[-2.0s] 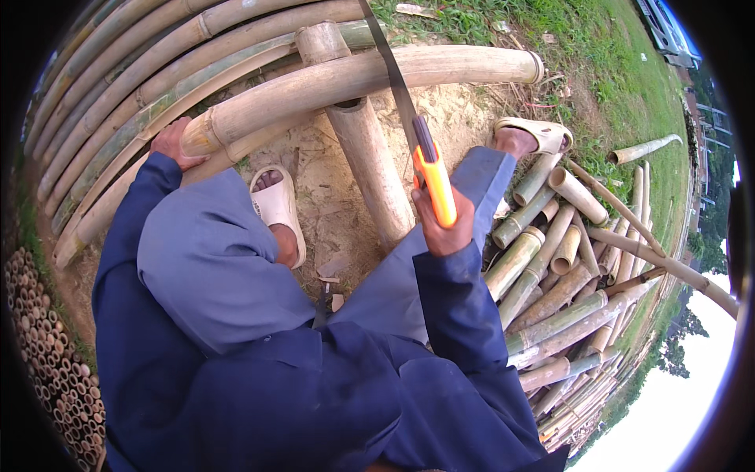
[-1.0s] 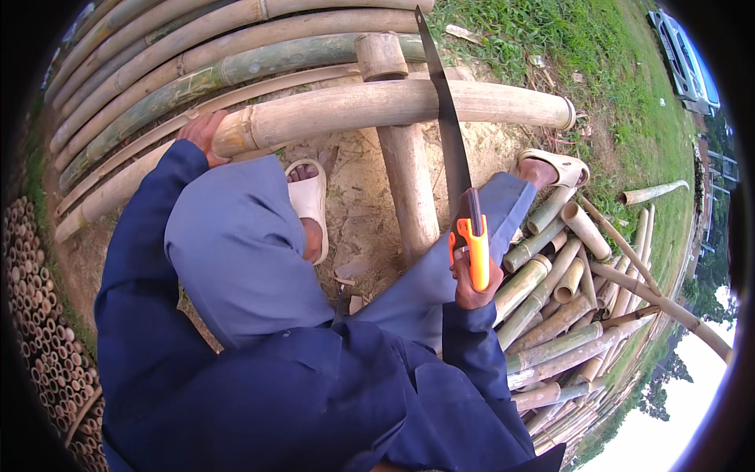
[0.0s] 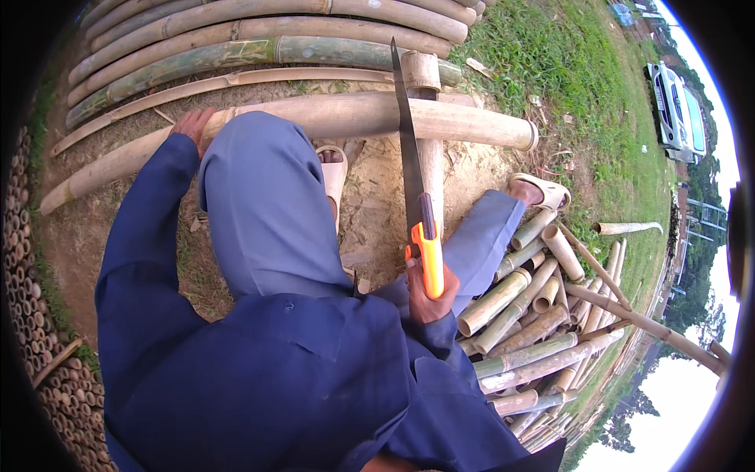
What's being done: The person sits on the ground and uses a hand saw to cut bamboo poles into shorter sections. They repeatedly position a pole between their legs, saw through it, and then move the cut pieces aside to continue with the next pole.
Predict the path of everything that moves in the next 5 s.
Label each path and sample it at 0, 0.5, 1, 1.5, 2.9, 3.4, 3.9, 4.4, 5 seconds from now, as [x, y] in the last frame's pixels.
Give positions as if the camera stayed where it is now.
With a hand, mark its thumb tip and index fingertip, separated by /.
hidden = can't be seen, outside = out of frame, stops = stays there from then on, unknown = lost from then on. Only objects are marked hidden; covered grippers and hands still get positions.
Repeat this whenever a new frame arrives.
hand saw with orange handle: [420, 201] [420, 168] [419, 165] [436, 211] [425, 146] [436, 230] [436, 229] [434, 244] [433, 195]
long tan bamboo pole: [289, 114] [294, 97] [276, 103] [285, 98] [265, 105] [276, 108] [278, 110] [278, 110] [280, 100]
left hand: [209, 141]/[212, 109] [215, 129]/[215, 99] [214, 118]/[212, 102] [209, 121]/[209, 96] [209, 130]/[212, 97] [211, 106]/[202, 106] [209, 106]/[200, 107] [204, 104]/[196, 107] [213, 101]/[203, 103]
right hand: [408, 262]/[411, 250] [406, 222]/[411, 228] [407, 232]/[412, 231] [436, 288]/[440, 284] [423, 201]/[426, 210] [429, 285]/[431, 270] [432, 284]/[434, 271] [437, 325]/[440, 308] [425, 250]/[430, 248]

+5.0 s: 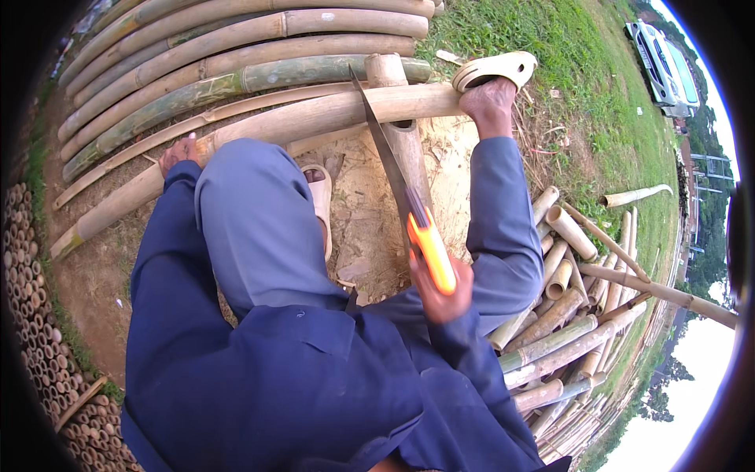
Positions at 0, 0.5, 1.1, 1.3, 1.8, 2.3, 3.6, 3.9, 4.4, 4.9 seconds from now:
hand saw with orange handle: [409, 198] [388, 157] [408, 216] [385, 153] [383, 156] [393, 187] [388, 189] [392, 184] [383, 164] [379, 175]
right hand: [409, 256]/[415, 252] [388, 218]/[395, 215] [406, 258]/[410, 248] [386, 214]/[395, 215] [386, 215]/[393, 215] [387, 235]/[394, 233] [384, 231]/[391, 229] [396, 242]/[401, 244] [383, 230]/[389, 232] [380, 225]/[386, 224]

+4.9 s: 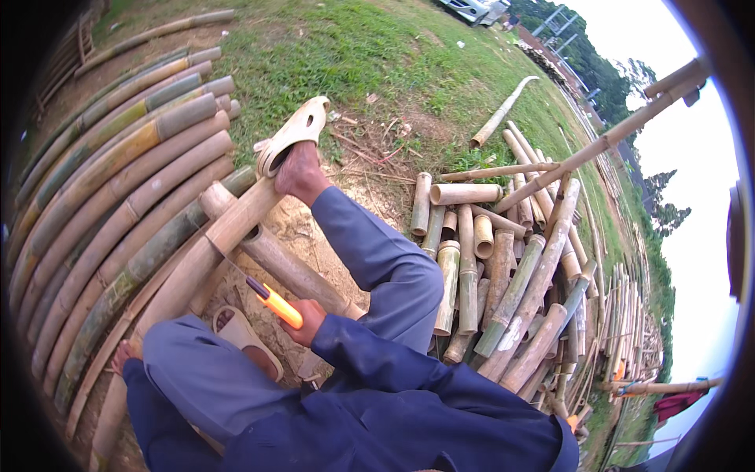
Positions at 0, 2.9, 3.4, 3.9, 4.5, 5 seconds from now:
hand saw with orange handle: [257, 289] [274, 298] [275, 296] [300, 310] [275, 289] [266, 285]
long tan bamboo pole: [165, 304] hidden hidden hidden [158, 322] [160, 313]
right hand: [284, 324]/[290, 320] [306, 340]/[307, 335] [311, 338]/[316, 335] [320, 343]/[321, 336] [312, 333]/[316, 332] [309, 333]/[309, 328]

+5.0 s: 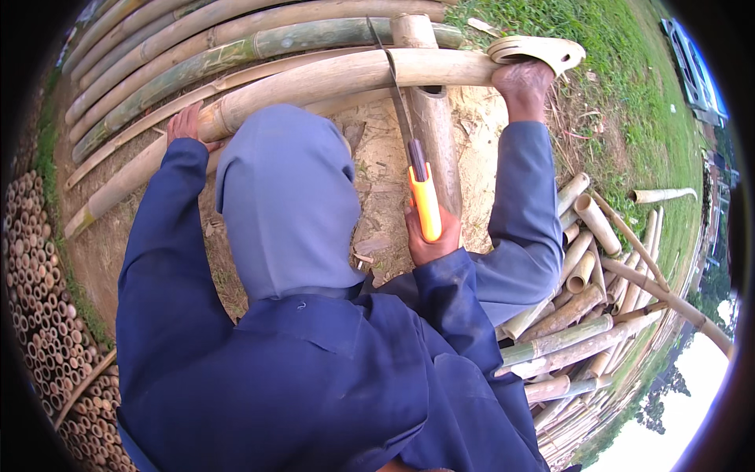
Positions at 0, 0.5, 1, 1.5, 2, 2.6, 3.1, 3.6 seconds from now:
hand saw with orange handle: [414, 151] [433, 196] [439, 212] [424, 140] [431, 151] [443, 171] [439, 165] [432, 179]
long tan bamboo pole: [257, 99] [253, 99] [244, 98] [247, 88] [243, 89] stops
left hand: [216, 142]/[197, 102] [208, 138]/[199, 106] [206, 130]/[200, 105] [200, 121]/[201, 98] [197, 117]/[201, 96] [201, 122]/[203, 98] [220, 132]/[212, 95] [215, 116]/[217, 95]
right hand: [419, 231]/[421, 225] [428, 242]/[431, 248] [430, 247]/[431, 241] [423, 210]/[426, 210] [428, 213]/[432, 211] [431, 215]/[434, 213] [435, 226]/[439, 229] [432, 232]/[436, 228]

